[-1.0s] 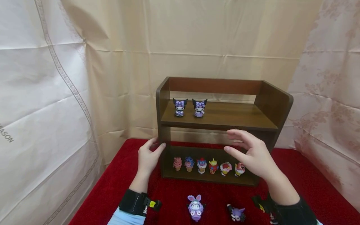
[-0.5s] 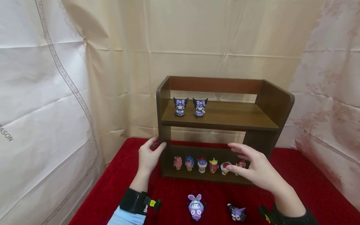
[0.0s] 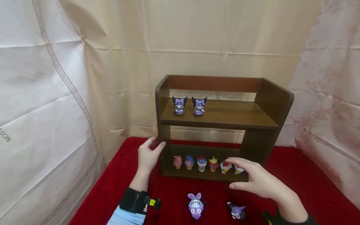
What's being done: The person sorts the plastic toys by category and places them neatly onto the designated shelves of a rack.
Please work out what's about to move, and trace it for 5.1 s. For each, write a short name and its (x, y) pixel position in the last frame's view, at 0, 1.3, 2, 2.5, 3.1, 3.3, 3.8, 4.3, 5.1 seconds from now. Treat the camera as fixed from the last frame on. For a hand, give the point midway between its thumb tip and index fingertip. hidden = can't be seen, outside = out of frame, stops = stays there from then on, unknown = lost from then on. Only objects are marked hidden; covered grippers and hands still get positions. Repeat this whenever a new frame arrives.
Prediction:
small purple-eared Kuromi figurine: (237, 211) (237, 211) (234, 210) (233, 209) (233, 203) (233, 199) (233, 191) (232, 179) (233, 172)
right hand: (227, 173) (235, 204) (235, 211) (235, 211) (234, 205) (232, 202) (230, 194) (228, 182) (230, 174)

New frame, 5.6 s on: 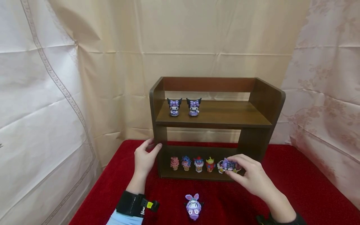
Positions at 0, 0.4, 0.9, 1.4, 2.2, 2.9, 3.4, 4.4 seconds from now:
small purple-eared Kuromi figurine: (229, 165) (229, 161) (230, 149) (230, 135) (224, 113) (220, 108) (218, 110) (216, 111)
right hand: (227, 168) (228, 164) (229, 150) (230, 136) (224, 115) (219, 110) (216, 111) (215, 111)

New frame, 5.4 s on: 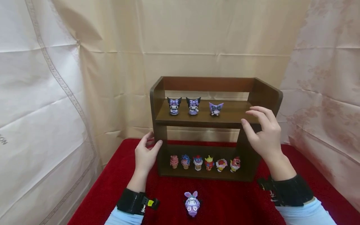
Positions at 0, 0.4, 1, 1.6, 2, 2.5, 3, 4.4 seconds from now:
left hand: (158, 137) (157, 134) (181, 150) (194, 165) (197, 179) (195, 194) (196, 201) (197, 205)
right hand: (246, 116) (268, 122) (272, 132) (266, 137) (262, 137) (260, 139) (259, 143) (258, 142)

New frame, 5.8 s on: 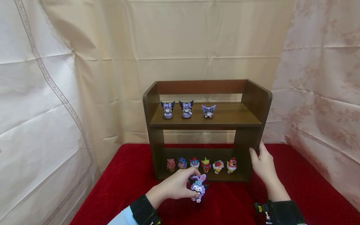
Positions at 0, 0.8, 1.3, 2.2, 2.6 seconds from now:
purple bunny-eared Kuromi figurine: (198, 188) (208, 167) (215, 149) (226, 123) (229, 107)
left hand: (200, 186) (211, 165) (217, 148) (226, 123) (229, 107)

